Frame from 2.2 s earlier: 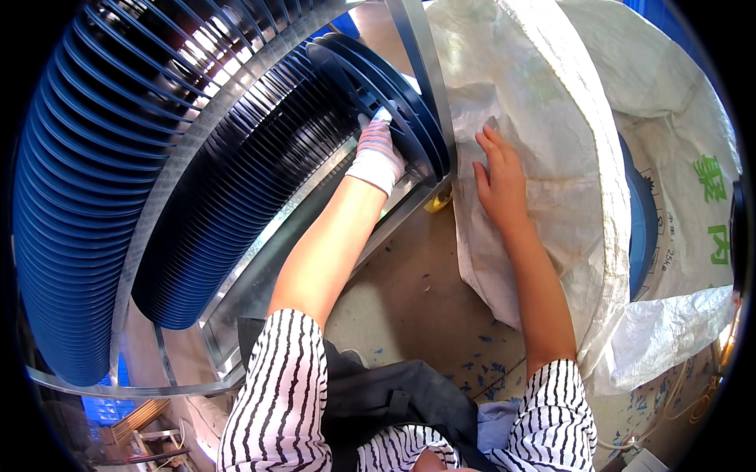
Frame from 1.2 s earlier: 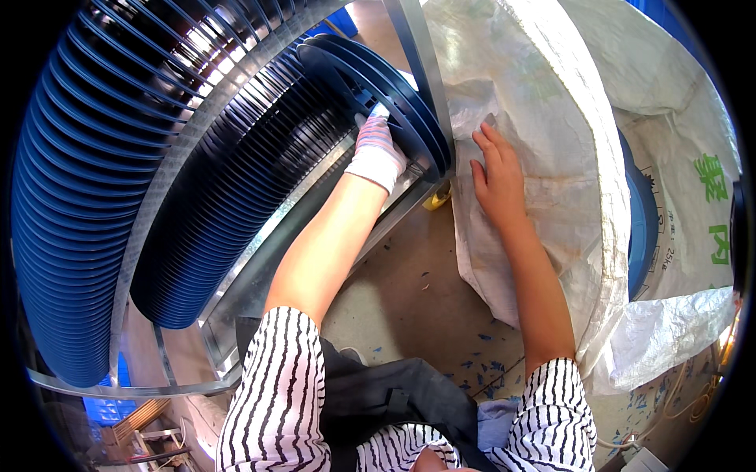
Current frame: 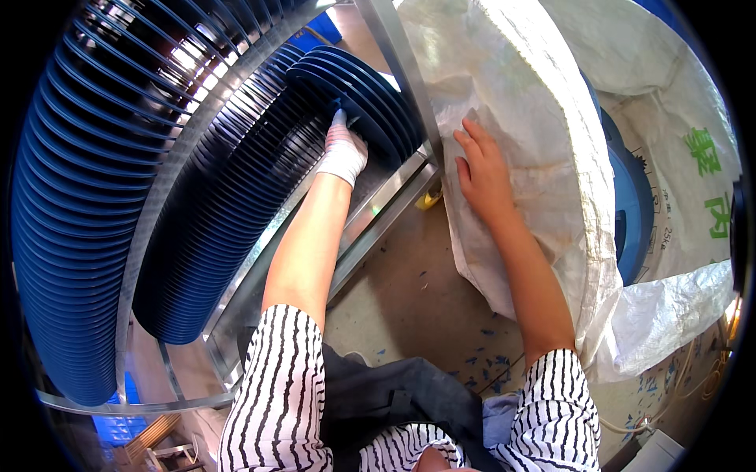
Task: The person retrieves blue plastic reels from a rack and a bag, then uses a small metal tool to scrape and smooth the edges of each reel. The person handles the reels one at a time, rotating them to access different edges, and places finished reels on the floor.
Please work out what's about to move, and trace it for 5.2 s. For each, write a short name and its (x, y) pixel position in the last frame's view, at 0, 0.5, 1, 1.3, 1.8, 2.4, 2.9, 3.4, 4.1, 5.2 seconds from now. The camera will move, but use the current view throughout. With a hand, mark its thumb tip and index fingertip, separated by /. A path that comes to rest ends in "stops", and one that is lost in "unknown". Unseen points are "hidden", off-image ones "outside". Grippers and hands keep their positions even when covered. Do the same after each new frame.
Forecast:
left hand: (339, 106)/(352, 108) (342, 121)/(348, 123) (381, 245)/(387, 243) (406, 414)/(412, 395) (621, 385)/(603, 365) unknown
right hand: (463, 158)/(459, 133) (458, 162)/(451, 135) outside/(502, 460) outside unknown

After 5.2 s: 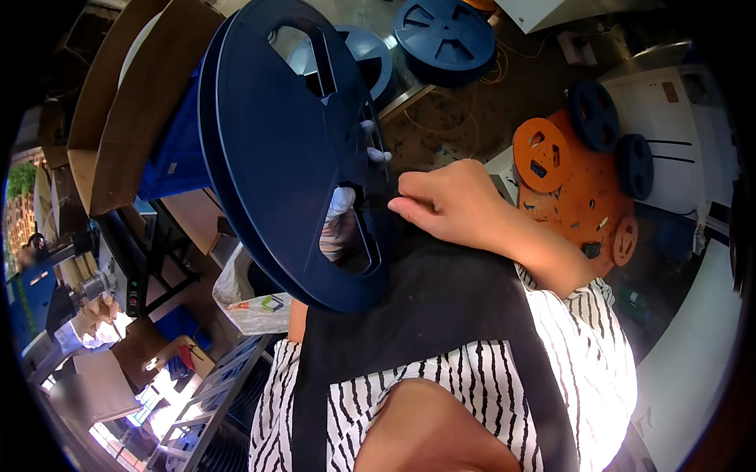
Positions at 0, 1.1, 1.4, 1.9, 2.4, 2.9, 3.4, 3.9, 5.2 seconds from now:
small metal scraping knife: (392, 202) (366, 189) (392, 159) (424, 71) (382, 114) (395, 126) (396, 47) (289, 138) (208, 181)
blue plastic reel: (305, 153) (289, 143) (269, 126) (269, 116) (279, 119) (290, 123) (264, 119) (265, 130) (249, 156)
left hand: (353, 192)/(357, 128) (336, 174)/(355, 118) (299, 149)/(341, 110) (264, 166)/(345, 129) (266, 159)/(348, 138) (277, 168)/(353, 141) (289, 173)/(338, 117) (285, 175)/(297, 116) (281, 192)/(280, 133)
right hand: (394, 206)/(422, 205) (382, 197)/(405, 196) (424, 167)/(438, 184) (445, 91)/(444, 102) (424, 124)/(422, 119) (434, 134)/(430, 129) (407, 49)/(418, 76) (312, 121)/(328, 149) (265, 158)/(285, 187)

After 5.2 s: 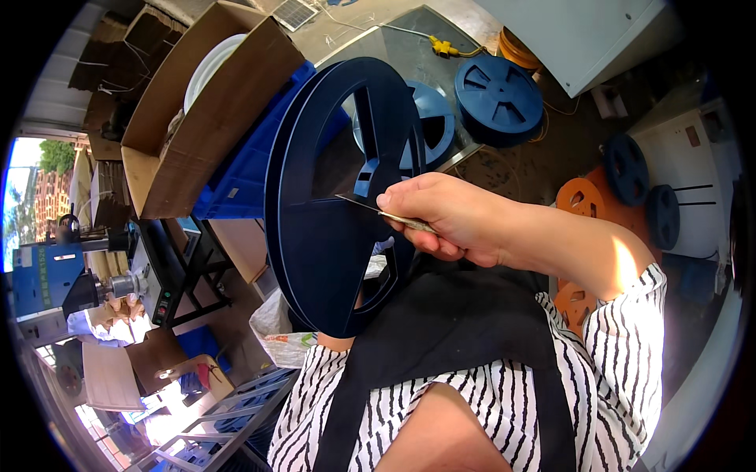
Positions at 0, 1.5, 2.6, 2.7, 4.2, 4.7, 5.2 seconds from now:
small metal scraping knife: (385, 214) (474, 155) (465, 211) (464, 219) (465, 240) (465, 233) (466, 225)
blue plastic reel: (345, 195) (345, 217) (323, 204) stops
blue plastic reel: (423, 125) (409, 128) (440, 151) (448, 158) (478, 190) (432, 143) (445, 183)
left hand: (374, 233)/(371, 178) (353, 220)/(326, 220) (435, 193)/(395, 141) (441, 203)/(402, 143) (455, 229)/(424, 156) (406, 183)/(375, 115) (393, 201)/(412, 143)
right hand: (386, 201)/(403, 230) (457, 156)/(465, 156) (472, 199)/(466, 203) (468, 210)/(463, 212) (466, 239)/(483, 247) (514, 179)/(505, 185) (463, 223)/(494, 233)

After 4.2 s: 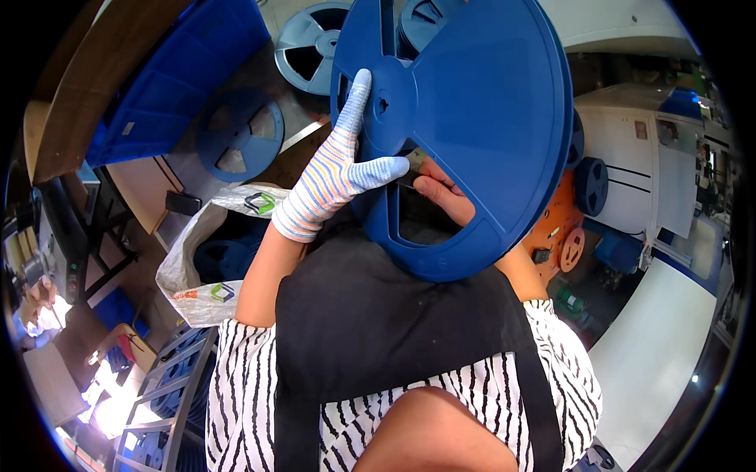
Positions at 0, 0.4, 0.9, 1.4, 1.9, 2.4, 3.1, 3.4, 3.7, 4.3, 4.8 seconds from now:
small metal scraping knife: (409, 181) (413, 174) (420, 164) (437, 137) (454, 111) (378, 141) (396, 158) (463, 146) (492, 137) (455, 120) (386, 104)
blue plastic reel: (443, 124) (387, 60) (402, 109) (390, 110) (271, 102) (281, 129) (296, 136) (267, 125) (251, 116) (229, 145) (234, 141)
left hand: (408, 168)/(369, 76) (341, 106)/(323, 12) (321, 128)/(370, 52) (319, 133)/(352, 56) (225, 124)/(311, 107) (245, 140)/(331, 136) (264, 151)/(345, 144) (219, 147)/(307, 126) (211, 154)/(268, 124) (223, 156)/(256, 137) (248, 148)/(216, 150)
right hand: (412, 181)/(429, 191) (475, 119)/(461, 124) (421, 161)/(450, 177) (474, 160)/(470, 174) (457, 124)/(467, 117) (418, 143)/(406, 138) (436, 163)/(429, 156) (472, 153)/(477, 149) (495, 133)/(493, 136) (456, 106)/(458, 105) (383, 93)/(390, 95)

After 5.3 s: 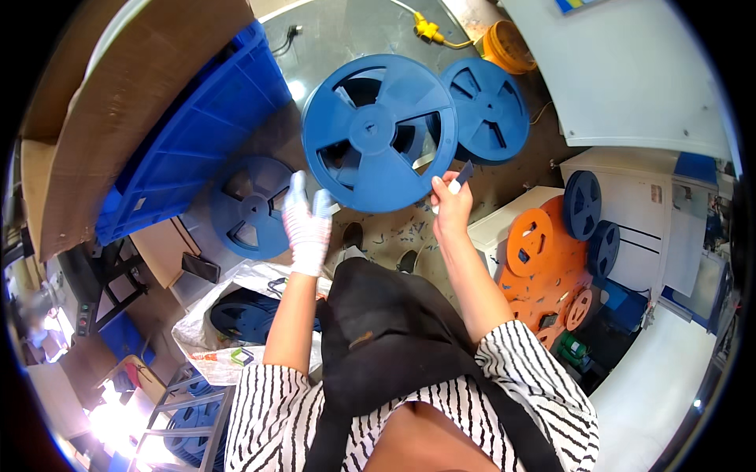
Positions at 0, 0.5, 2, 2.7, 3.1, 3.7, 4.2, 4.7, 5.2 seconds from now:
small metal scraping knife: (456, 184) (491, 311) (462, 342) (447, 333) (442, 363) (515, 319) (440, 325) (426, 321) (490, 315)
blue plastic reel: (378, 132) (450, 247) (508, 385) (500, 398) (498, 383) (334, 349) (332, 336) (345, 359) (329, 362)
left hand: (325, 193)/(292, 174) (415, 284)/(364, 169) (459, 352)/(431, 223) (456, 361)/(430, 233) (448, 351)/(423, 234) (301, 337)/(394, 288) (285, 333)/(371, 311) (314, 342)/(391, 331) (321, 378)/(387, 318)
right hand: (433, 178)/(442, 177) (498, 288)/(490, 282) (464, 339)/(468, 333) (457, 340)/(457, 333) (453, 357)/(454, 350) (533, 298)/(525, 300) (462, 322)/(470, 323) (450, 320)/(453, 325) (488, 321)/(494, 316)

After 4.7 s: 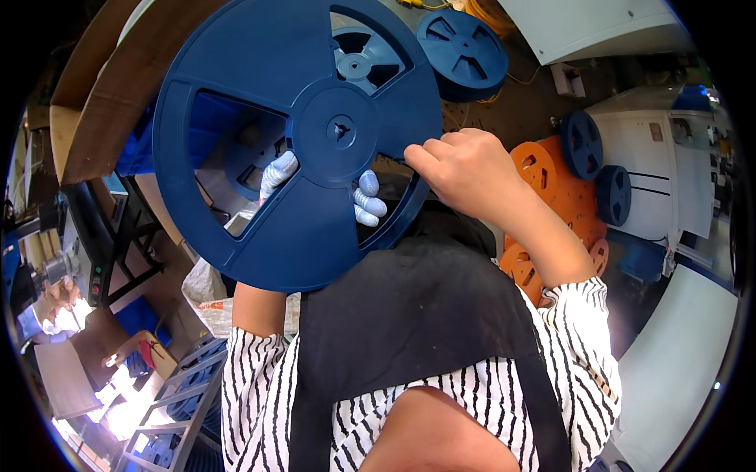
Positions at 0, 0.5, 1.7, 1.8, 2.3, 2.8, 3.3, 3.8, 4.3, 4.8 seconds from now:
small metal scraping knife: (402, 160) (451, 121) (379, 228) (370, 191) (474, 151) (424, 105) (419, 116) (460, 149) (391, 151) (401, 211)
blue plastic reel: (307, 139) (289, 123) (287, 138) (284, 138) (278, 145) (265, 155) (266, 147) (266, 147) hidden hidden
blue plastic reel: (360, 64) (360, 64) (360, 64) (360, 64) (360, 64) (353, 65) (354, 50) (337, 70) (320, 99) (307, 110)
left hand: (287, 149)/(360, 147) (284, 160)/(352, 127) (353, 142)/(343, 75) (350, 135)/(339, 75) (285, 174)/(240, 132) (274, 167)/(248, 155) (286, 142)/(264, 129) (361, 93)/(361, 85) (378, 141)/(387, 110) (372, 153)/(379, 116)
right hand: (427, 162)/(428, 161) (451, 125)/(458, 124) (400, 227)/(414, 223) (391, 196)/(409, 200) (469, 117)/(462, 126) (411, 102)/(415, 107) (413, 91)/(420, 93) (429, 142)/(432, 132) (407, 153)/(422, 148) (418, 212)/(435, 203)

